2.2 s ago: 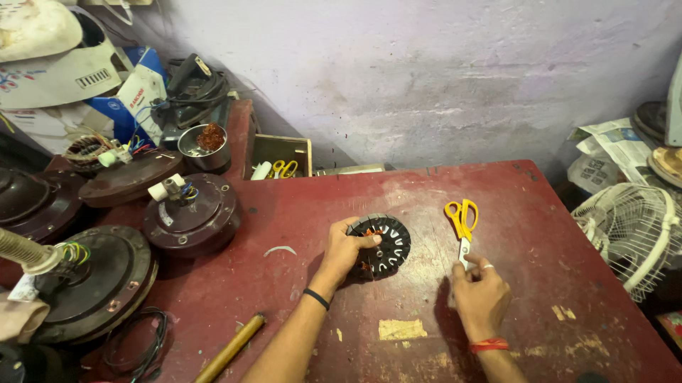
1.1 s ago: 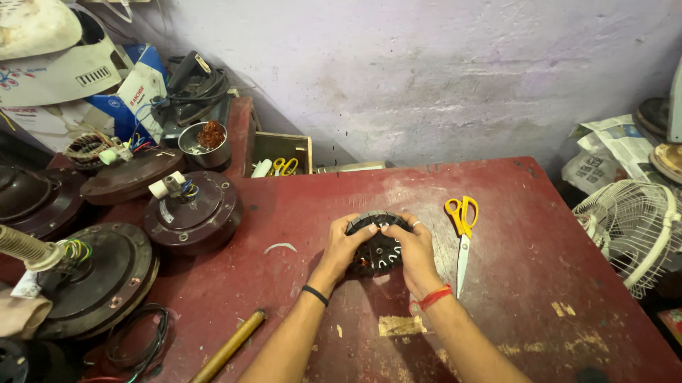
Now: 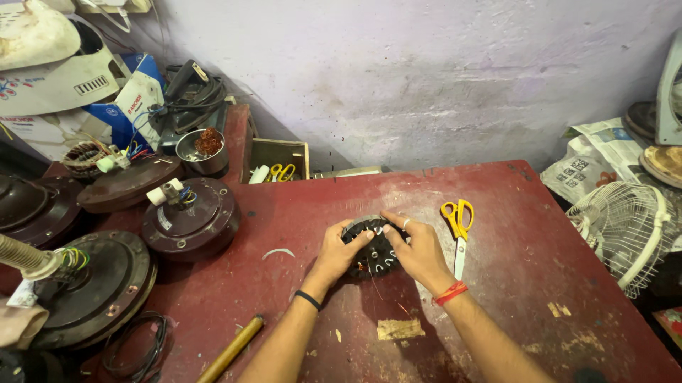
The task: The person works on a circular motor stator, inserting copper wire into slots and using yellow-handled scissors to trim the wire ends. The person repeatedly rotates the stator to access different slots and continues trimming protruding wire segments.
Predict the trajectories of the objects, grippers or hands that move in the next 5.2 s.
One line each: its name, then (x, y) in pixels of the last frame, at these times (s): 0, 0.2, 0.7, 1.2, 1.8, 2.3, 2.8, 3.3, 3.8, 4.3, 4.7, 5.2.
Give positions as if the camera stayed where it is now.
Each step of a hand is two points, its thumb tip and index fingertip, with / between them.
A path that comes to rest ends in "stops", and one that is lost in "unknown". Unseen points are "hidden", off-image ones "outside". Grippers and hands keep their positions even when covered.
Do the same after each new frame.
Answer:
left hand: (370, 234)/(370, 231) (372, 233)/(371, 230) (374, 265)/(360, 262) (373, 296)/(377, 292) (380, 311)/(383, 308) (368, 258)/(374, 261) (362, 229)/(352, 228) (356, 222)/(348, 226) (358, 224)/(350, 225) (358, 229)/(354, 225) (360, 230)/(356, 226) (359, 235)/(359, 230)
right hand: (387, 229)/(386, 213) (389, 231)/(385, 213) (388, 232)/(386, 213) (388, 233)/(386, 212) (373, 252)/(368, 238) (378, 249)/(375, 238) (377, 239)/(383, 214) (375, 242)/(377, 215) (374, 241)/(373, 218) (370, 236)/(375, 214) (371, 234)/(377, 213) (377, 236)/(376, 224)

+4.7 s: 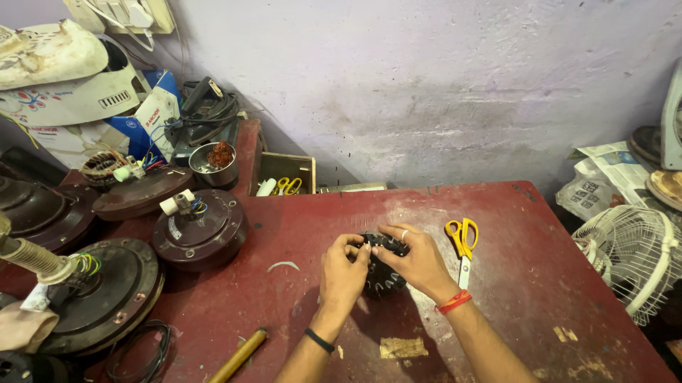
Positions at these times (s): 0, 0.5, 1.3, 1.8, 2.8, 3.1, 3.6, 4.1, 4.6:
left hand: (366, 245)/(362, 241) (365, 250)/(365, 245) (361, 268)/(362, 258) (368, 255)/(366, 247) (357, 280)/(362, 275) (356, 281)/(363, 278) (362, 284)/(367, 280) (362, 289)/(368, 283) (365, 290)/(368, 283)
right hand: (376, 250)/(383, 228) (382, 251)/(382, 240) (379, 260)/(382, 251) (380, 255)/(382, 248) (387, 256)/(384, 253) (388, 257)/(387, 253) (389, 256)/(386, 251) (385, 255)/(384, 249) (388, 252)/(386, 245)

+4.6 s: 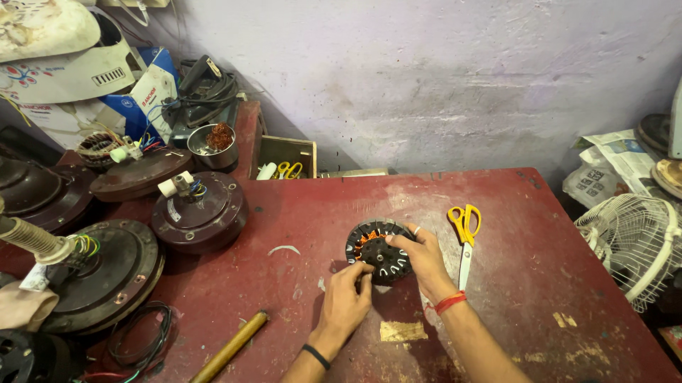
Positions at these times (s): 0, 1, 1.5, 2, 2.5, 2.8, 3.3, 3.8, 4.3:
left hand: (367, 276)/(370, 269) (370, 279)/(372, 273) (366, 291)/(367, 289) (356, 334)/(365, 335) (355, 249)/(365, 249) (374, 225)/(380, 233) (371, 220)/(376, 238) (376, 228)/(377, 243) (376, 230)/(378, 233)
right hand: (391, 239)/(389, 232) (391, 240)/(387, 234) (388, 242)/(383, 221) (390, 255)/(381, 248) (387, 246)/(386, 239) (388, 238)/(400, 208) (383, 238)/(392, 209) (382, 242)/(383, 216) (386, 244)/(381, 224)

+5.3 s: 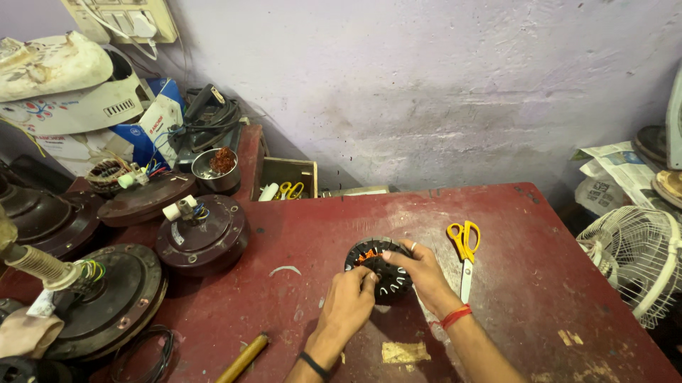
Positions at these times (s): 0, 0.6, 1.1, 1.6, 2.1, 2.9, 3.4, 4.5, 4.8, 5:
left hand: (372, 274)/(372, 275) (369, 282)/(369, 275) (361, 284)/(365, 276) (382, 283)/(369, 279) (367, 289)/(369, 282) (365, 295)/(366, 289) (375, 298)/(374, 291) (388, 265)/(381, 251) stops
right hand: (387, 257)/(384, 251) (391, 259)/(388, 250) (387, 261)/(388, 244) (381, 262)/(384, 254) (384, 262)/(384, 256) (384, 265)/(386, 255) (386, 265)/(388, 248) (400, 263)/(396, 254) stops

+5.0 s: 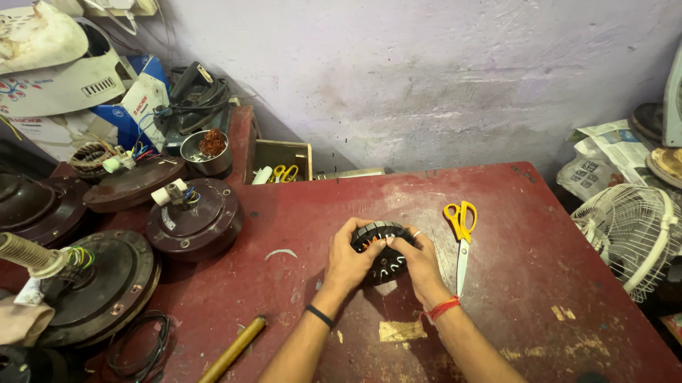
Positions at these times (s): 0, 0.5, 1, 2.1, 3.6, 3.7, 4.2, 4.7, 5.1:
round black motor stator with copper windings: (383, 252) (398, 251) (396, 248) (403, 243) (388, 255) (387, 254) (399, 256) (402, 262) (405, 264)
left hand: (385, 240)/(374, 227) (391, 272)/(392, 237) (389, 246)/(397, 226) (403, 234)/(393, 219) (385, 247)/(374, 231) (385, 248)/(375, 233) (398, 258)/(388, 241) (404, 259)/(391, 244) (409, 267)/(399, 250)
right hand: (392, 239)/(391, 232) (397, 247)/(401, 236) (411, 230)/(401, 223) (409, 233)/(408, 213) (403, 296)/(397, 292) (414, 300)/(408, 301) (390, 284)/(403, 279) (424, 273)/(422, 269) (423, 241)/(425, 239)

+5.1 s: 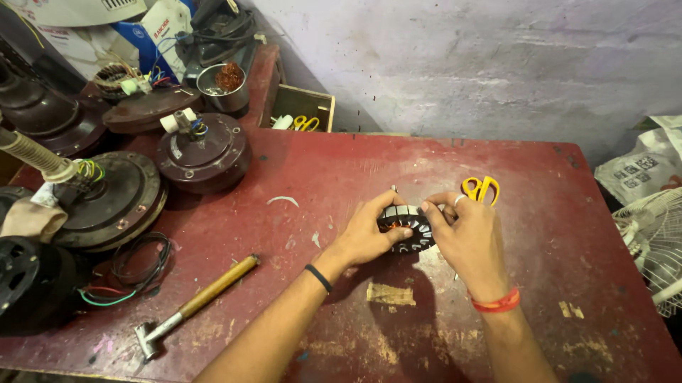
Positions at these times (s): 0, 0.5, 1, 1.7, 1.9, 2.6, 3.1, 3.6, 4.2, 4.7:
round black motor stator with copper windings: (406, 229) (413, 230) (407, 227) (407, 224) (399, 218) (394, 220) (395, 219) (394, 228) (385, 209) (368, 190)
left hand: (409, 232)/(403, 213) (411, 239)/(415, 213) (409, 233)/(410, 191) (399, 229)/(398, 204) (391, 220)/(390, 194) (390, 209)/(389, 201) (389, 208)/(385, 183) (389, 218)/(391, 198) (374, 203)/(381, 193) (357, 185)/(361, 162)
right hand: (429, 207)/(431, 206) (414, 194)/(422, 196) (421, 224)/(423, 218) (406, 231)/(407, 227) (402, 229)/(404, 225) (394, 242)/(392, 240) (381, 281)/(383, 278) (373, 279)/(376, 266) (399, 192)/(405, 184) (387, 179)/(378, 171)

